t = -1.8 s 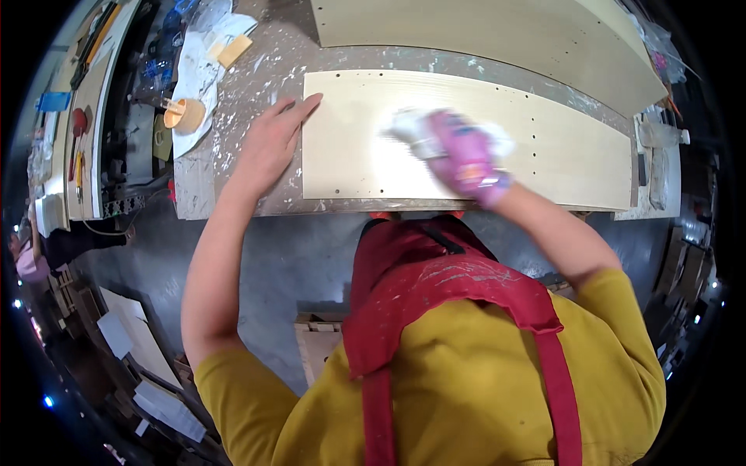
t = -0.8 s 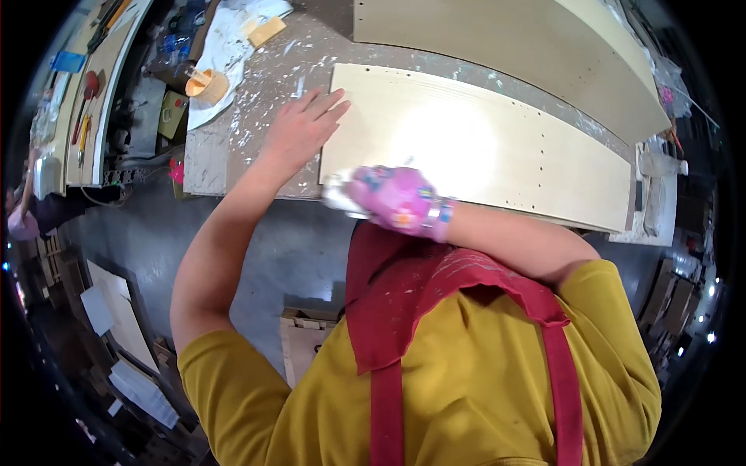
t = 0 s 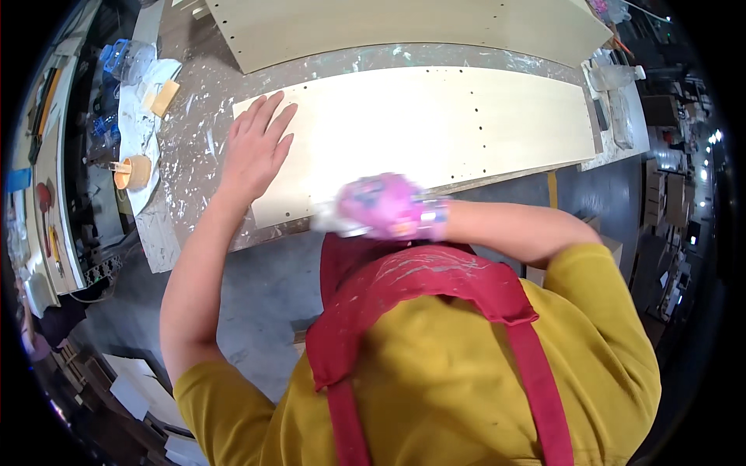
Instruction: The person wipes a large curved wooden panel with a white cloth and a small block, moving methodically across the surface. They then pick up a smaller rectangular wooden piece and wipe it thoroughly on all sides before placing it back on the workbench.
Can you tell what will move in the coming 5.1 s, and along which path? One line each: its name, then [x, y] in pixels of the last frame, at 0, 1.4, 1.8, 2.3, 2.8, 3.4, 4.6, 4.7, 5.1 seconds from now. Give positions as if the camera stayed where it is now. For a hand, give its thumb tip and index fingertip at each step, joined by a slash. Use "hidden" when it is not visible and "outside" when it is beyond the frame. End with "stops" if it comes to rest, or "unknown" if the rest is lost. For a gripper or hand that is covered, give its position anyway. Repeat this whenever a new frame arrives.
white cloth: [336, 218] [310, 204] [316, 194] [563, 168] [589, 179] [647, 139] [652, 104] [641, 129] [600, 135]
clear plastic bottle with white cap: [614, 77] [614, 77] [614, 77] [614, 77] [614, 77] [614, 77] [587, 77] [587, 89] [595, 95]
left hand: [285, 137]/[291, 107] [294, 114]/[294, 85] [292, 113]/[295, 85] [285, 114]/[291, 84] [381, 115]/[385, 104] [527, 125]/[533, 111] [605, 110]/[615, 77] [596, 104]/[617, 85] [598, 85]/[621, 87]
right hand: [364, 224]/[348, 210] [342, 216]/[332, 200] [331, 215]/[328, 206] [561, 163]/[568, 156] [607, 183]/[599, 166] [655, 140]/[652, 132] [654, 117]/[648, 100] [649, 132]/[640, 117] [613, 133]/[608, 118]

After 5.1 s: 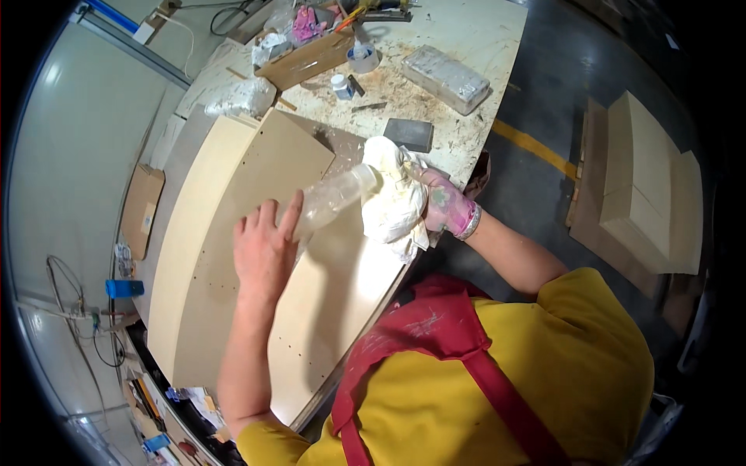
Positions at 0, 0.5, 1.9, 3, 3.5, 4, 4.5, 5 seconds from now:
white cloth: [394, 200] [407, 199] [502, 195] [317, 367] [289, 420] [280, 434] [238, 408] [238, 399]
clear plastic bottle with white cap: [331, 198] [339, 195] [366, 69] [334, 123] stops
left hand: [290, 235]/[298, 193] [289, 212]/[314, 178] [384, 99]/[348, 87] [249, 393]/[239, 387] [247, 394]/[239, 385] [248, 391]/[240, 382] [295, 401]/[292, 398] [304, 398]/[286, 384]
right hand: [406, 165]/[383, 166] [424, 159]/[396, 166] [513, 213]/[510, 186] [335, 368]/[312, 369] [299, 424]/[290, 426] [292, 437]/[282, 437] [248, 412]/[241, 407] [247, 403]/[238, 399]

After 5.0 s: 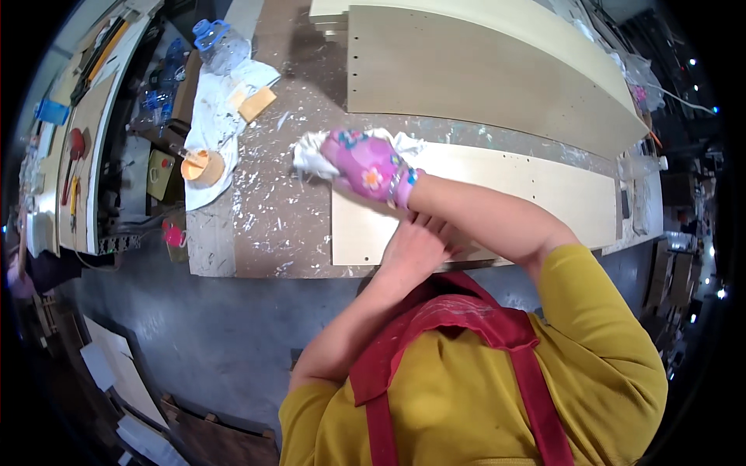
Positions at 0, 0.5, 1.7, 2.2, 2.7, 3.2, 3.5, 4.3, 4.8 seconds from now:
white cloth: [332, 153] [513, 139] [579, 177] [576, 176] [570, 178] stops
small tan sanding block: [256, 104] [256, 104] [257, 100] [298, 143] [368, 242] [465, 258] [461, 259] [461, 261] [460, 266]
left hand: [455, 249]/[453, 214] [451, 247]/[453, 207] [257, 101]/[250, 90] [292, 144]/[284, 122] [373, 241]/[349, 220] [477, 260]/[459, 252] [473, 259]/[457, 253] [474, 260]/[457, 254] [471, 274]/[444, 256]
right hand: [340, 173]/[333, 153] [519, 157]/[523, 148] [572, 180]/[579, 181] [572, 175]/[576, 171] [567, 185]/[571, 172] [567, 190]/[570, 175] stops

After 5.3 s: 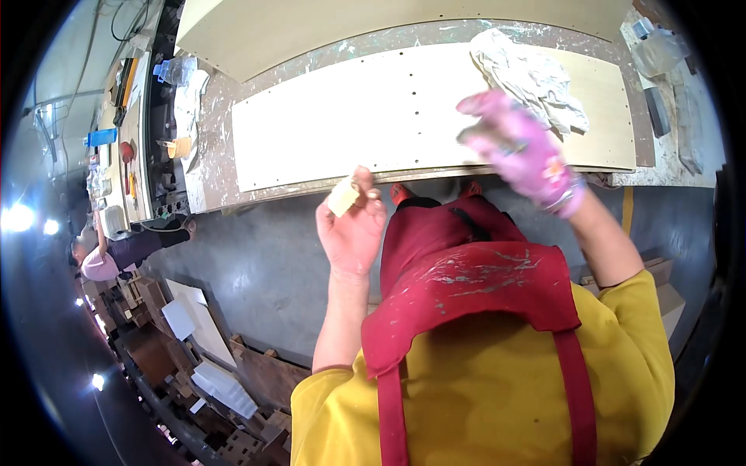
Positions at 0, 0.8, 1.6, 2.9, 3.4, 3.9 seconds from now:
small tan sanding block: [344, 196] [315, 190] [258, 189] [261, 194] [368, 192] [339, 178]
left hand: [325, 203]/[351, 177] [237, 162]/[234, 149] [263, 151]/[260, 134] [263, 151]/[259, 134] stops
right hand: [473, 145]/[463, 113] [329, 200]/[342, 183] [284, 197]/[281, 176] [284, 198]/[282, 186] [384, 190]/[405, 178] [358, 182]/[362, 172]

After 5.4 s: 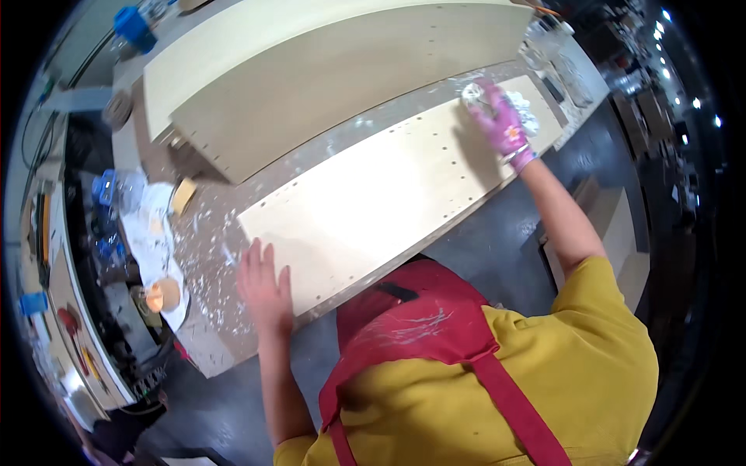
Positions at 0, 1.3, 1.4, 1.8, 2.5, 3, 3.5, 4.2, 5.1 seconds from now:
white cloth: [495, 107] [505, 96] [513, 90] [532, 126] [552, 129] [574, 145] [569, 149] [542, 115] [537, 103]
long wooden panel with drilled holes: [356, 70] [356, 70] [356, 70] [351, 62] [361, 65] [394, 128] [390, 150] [379, 160] [381, 180]
left hand: [286, 271]/[270, 246] [368, 136]/[351, 103] [367, 124]/[349, 91] [394, 47]/[381, 4] [401, 21]/[384, 8] [424, 71]/[411, 76] [408, 94]/[386, 102] [406, 109]/[398, 88] [444, 119]/[426, 100]
right hand: [465, 113]/[471, 87] [491, 122]/[488, 102] [507, 107]/[504, 92] [533, 136]/[535, 120] [556, 134]/[548, 132] [581, 144]/[573, 140] [576, 147]/[568, 143] [542, 124]/[544, 120] [544, 109]/[539, 102]

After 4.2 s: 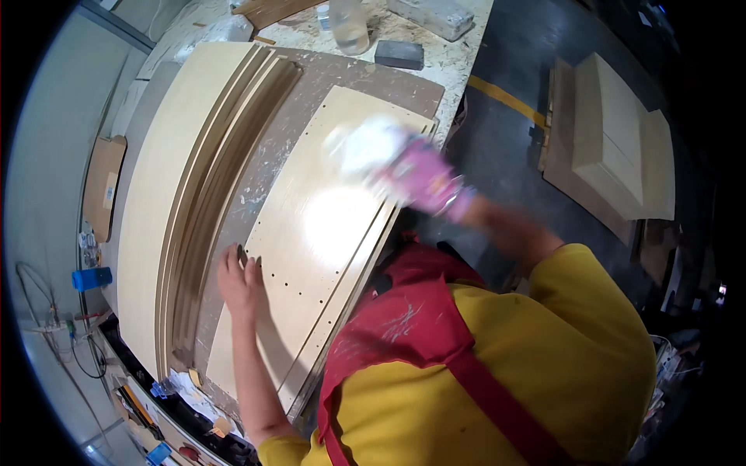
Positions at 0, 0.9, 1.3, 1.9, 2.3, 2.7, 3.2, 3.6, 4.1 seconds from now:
white cloth: [368, 149] [399, 82] [393, 83] [412, 68] [439, 108] [424, 224] [417, 228] [400, 185] [385, 69]
long wooden panel with drilled holes: [353, 280] [353, 280] hidden hidden hidden hidden hidden hidden [283, 209]
long wooden panel with drilled holes: [309, 239] [316, 260] [332, 243] [323, 275] [327, 255] [328, 255] [320, 250] [287, 219] [300, 216]
left hand: [249, 260]/[233, 246] [283, 239]/[260, 231] [246, 292]/[232, 288] [251, 392]/[251, 394] [236, 313]/[220, 303] [271, 277]/[265, 273] [267, 275]/[269, 270] [242, 303]/[206, 315] [256, 308]/[219, 317]
right hand: [371, 168]/[382, 146] [409, 86]/[402, 78] [400, 86]/[395, 73] [406, 75]/[417, 72] [440, 109]/[447, 103] [422, 212]/[412, 209] [402, 215]/[400, 209] [387, 186]/[392, 174] [384, 90]/[382, 83]

